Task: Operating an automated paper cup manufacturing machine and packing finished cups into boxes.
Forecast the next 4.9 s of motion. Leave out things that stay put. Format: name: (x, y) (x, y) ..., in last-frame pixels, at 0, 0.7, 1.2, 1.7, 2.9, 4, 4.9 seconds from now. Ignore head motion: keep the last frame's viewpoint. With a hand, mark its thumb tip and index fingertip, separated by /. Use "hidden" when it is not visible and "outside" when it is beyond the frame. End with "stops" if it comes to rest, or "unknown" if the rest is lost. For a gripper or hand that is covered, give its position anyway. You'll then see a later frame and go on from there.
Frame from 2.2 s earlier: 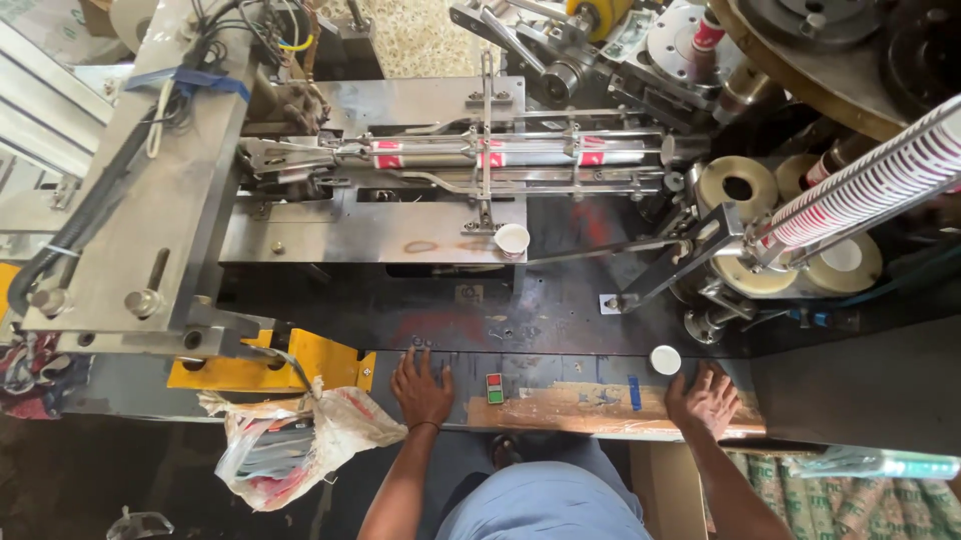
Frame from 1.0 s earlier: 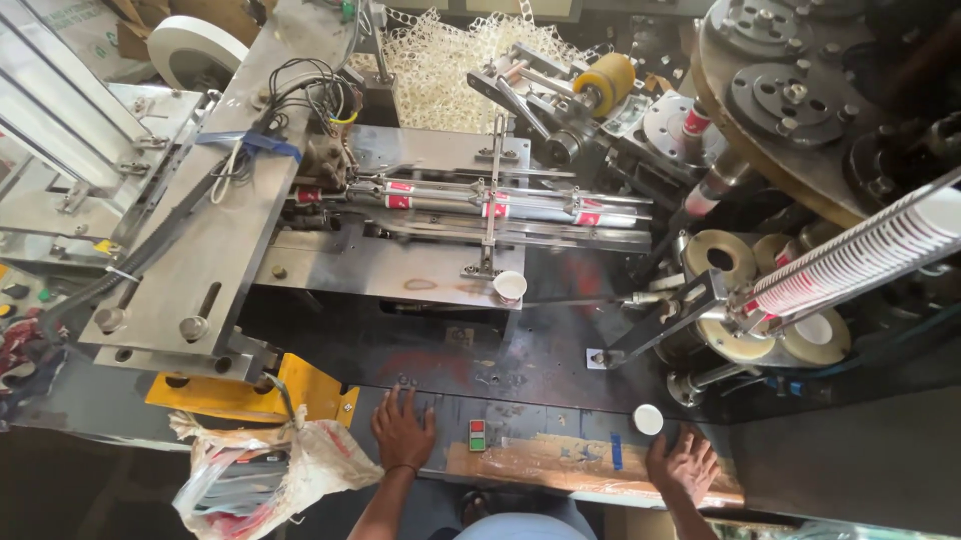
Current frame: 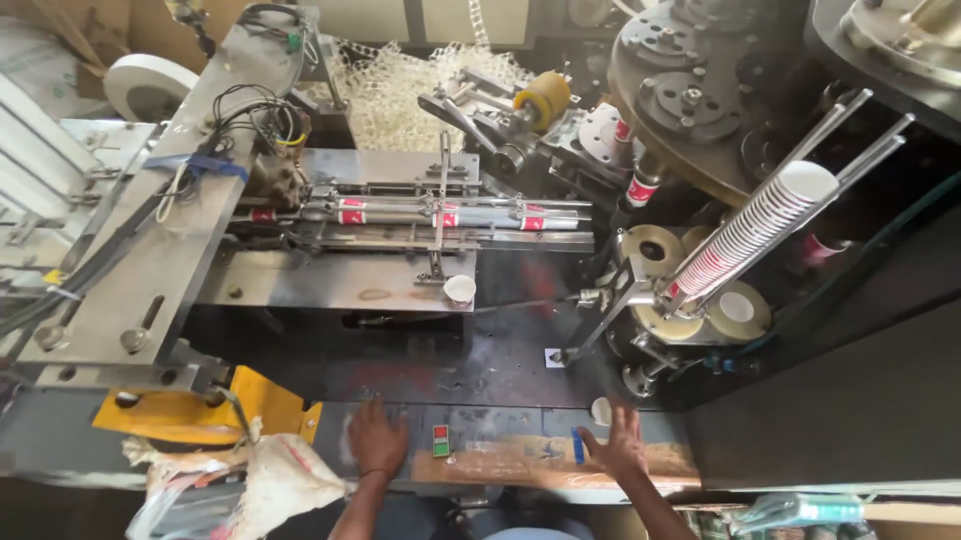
single paper cup: (602, 411) (545, 465) (533, 450) (538, 405) hidden hidden hidden
stack of nested paper cups: (751, 231) (751, 231) (762, 219) hidden (540, 433) (526, 441) (569, 437)
single paper cup: hidden hidden hidden hidden hidden (590, 445) (636, 405)
left hand: (405, 417)/(382, 396) (560, 481)/(548, 444) (559, 464)/(541, 427) (561, 424)/(548, 372) (509, 456)/(506, 418) (581, 467)/(580, 429) (572, 465)/(576, 423)
right hand: (584, 428)/(618, 396) (556, 478)/(550, 444) (687, 287)/(728, 246) unknown

